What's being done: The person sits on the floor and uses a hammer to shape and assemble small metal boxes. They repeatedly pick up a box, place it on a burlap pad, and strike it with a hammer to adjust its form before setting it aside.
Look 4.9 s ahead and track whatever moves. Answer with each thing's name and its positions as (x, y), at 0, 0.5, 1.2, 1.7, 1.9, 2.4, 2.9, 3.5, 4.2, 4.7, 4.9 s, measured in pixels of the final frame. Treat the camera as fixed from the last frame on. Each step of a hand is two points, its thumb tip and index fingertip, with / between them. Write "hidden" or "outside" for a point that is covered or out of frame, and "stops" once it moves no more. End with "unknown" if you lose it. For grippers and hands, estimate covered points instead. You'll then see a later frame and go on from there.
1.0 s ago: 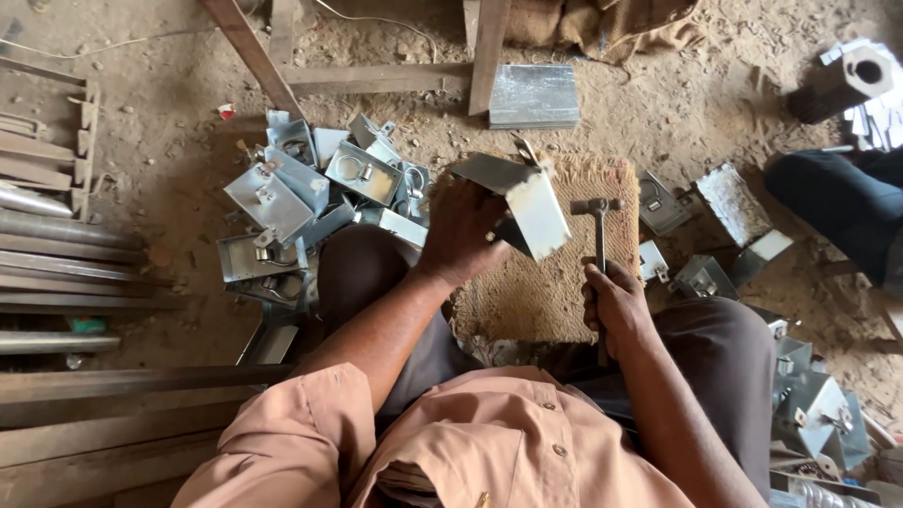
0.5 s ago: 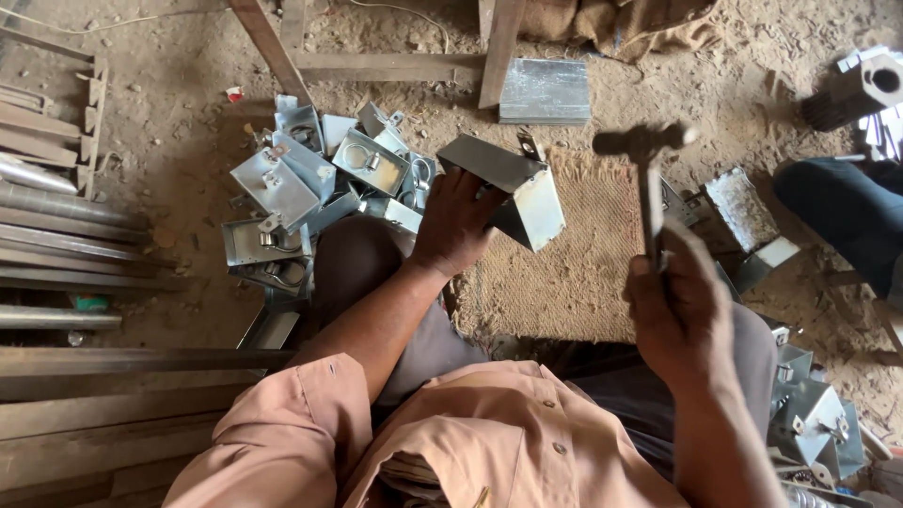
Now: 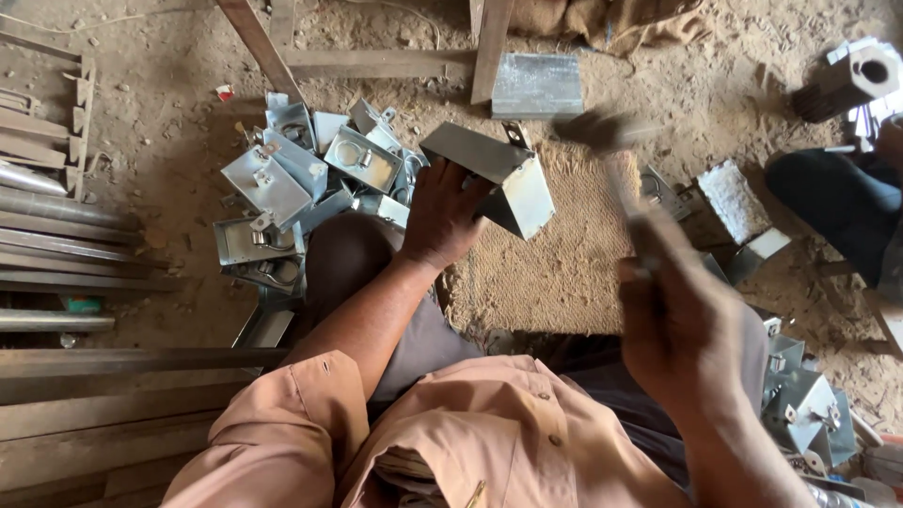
ball-peen hammer: (628, 200) (733, 184) (603, 226) (594, 239) (595, 233) (598, 230) (593, 233) (591, 236) (571, 222) stops
small metal box with latch: (491, 176) (483, 172) (374, 135) (214, 269) (267, 282) (228, 283) (245, 270) (265, 294) stops
left hand: (484, 207)/(498, 166) (475, 196)/(493, 168) (443, 167)/(405, 127) (296, 270)/(261, 273) (333, 281)/(309, 282) (278, 263)/(270, 278) (268, 259)/(276, 258) (266, 242)/(274, 240) (546, 244)/(538, 194) (542, 249)/(536, 203) (547, 247)/(540, 203)
right hand: (630, 271)/(630, 217) (673, 269)/(671, 239) (589, 259)/(588, 244) (571, 260)/(573, 258) (570, 256)/(574, 257) (571, 252)/(576, 256) (568, 256)/(573, 257) (565, 257)/(568, 256) (561, 241)/(570, 237) (556, 252)/(570, 241) (558, 251)/(573, 241)

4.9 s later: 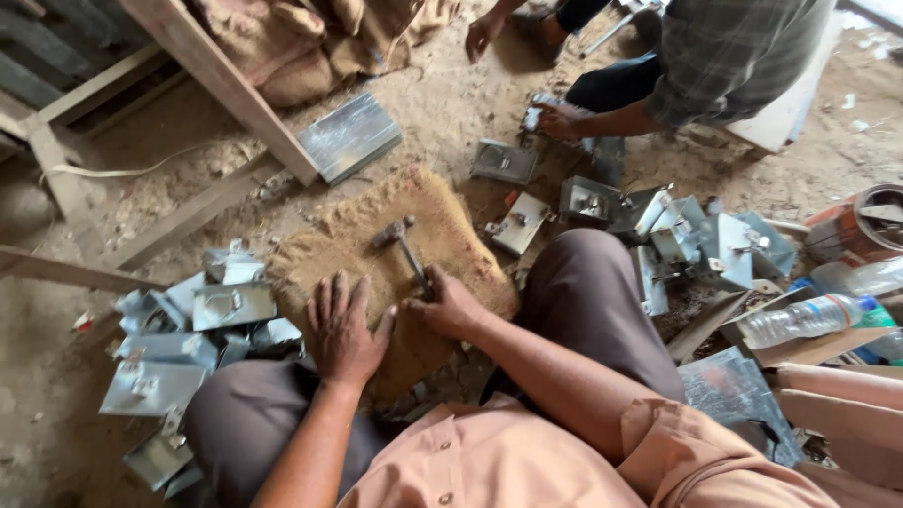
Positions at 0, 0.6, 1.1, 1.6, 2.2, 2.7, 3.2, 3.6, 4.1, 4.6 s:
ball-peen hammer: (415, 265) (411, 299) stops
small metal box with latch: (648, 279) (648, 279) (648, 279) (631, 260) (641, 269) (644, 226) (397, 242) (290, 329) (260, 331) (275, 332)
left hand: (393, 308)/(363, 275) (459, 273)/(434, 236) (474, 262)/(453, 228) (478, 253)/(454, 223) (482, 262)/(459, 229) (486, 302)/(452, 262) (258, 313)/(254, 288) (211, 340)/(248, 308) (187, 347)/(211, 299) (228, 320)/(217, 306)
right hand: (407, 303)/(420, 281) (485, 251)/(466, 233) (661, 258)/(664, 258) (621, 292)/(646, 301) (659, 284)/(661, 288) (683, 211)/(690, 214) (446, 223)/(449, 217) (295, 293)/(298, 282) (266, 286)/(278, 284) (313, 302)/(296, 250)

